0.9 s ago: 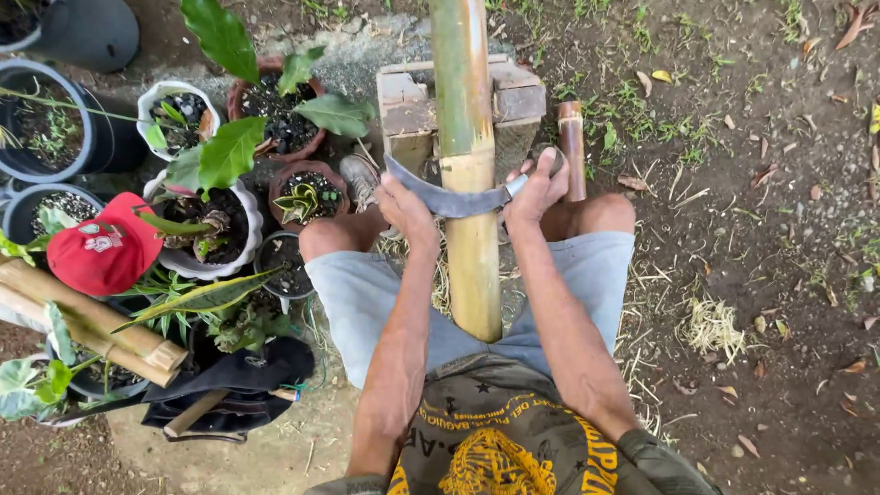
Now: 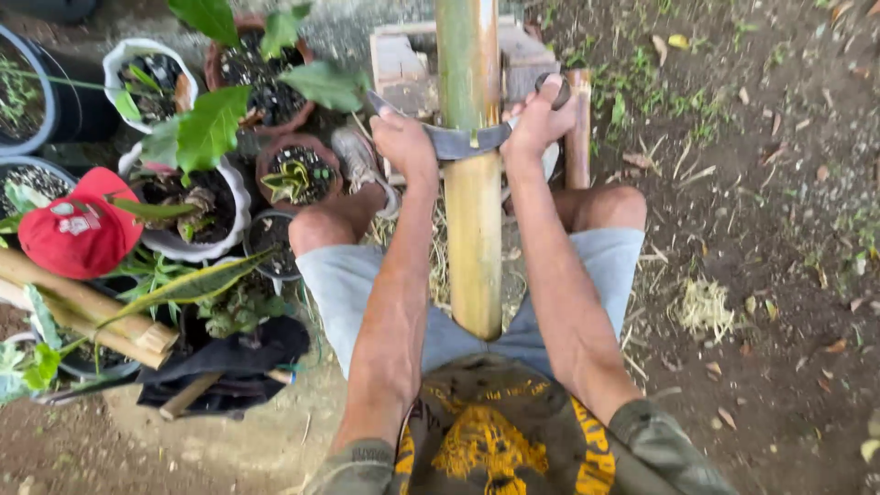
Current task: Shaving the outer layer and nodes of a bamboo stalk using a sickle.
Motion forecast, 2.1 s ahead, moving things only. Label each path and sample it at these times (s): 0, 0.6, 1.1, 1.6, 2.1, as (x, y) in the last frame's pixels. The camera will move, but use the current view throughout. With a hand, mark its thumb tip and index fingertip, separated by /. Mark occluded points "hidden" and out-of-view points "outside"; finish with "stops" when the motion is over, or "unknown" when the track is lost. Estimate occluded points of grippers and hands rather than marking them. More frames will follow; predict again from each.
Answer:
curved steel sickle: (470, 142) (475, 109) (473, 131) (477, 123) (482, 152)
left hand: (388, 122)/(399, 134) (387, 81)/(397, 96) (384, 108)/(400, 120) (393, 93)/(407, 107) (399, 114)/(408, 128)
right hand: (555, 90)/(549, 100) (563, 51)/(557, 61) (557, 58)/(552, 67) (561, 51)/(558, 60) (562, 84)/(554, 91)

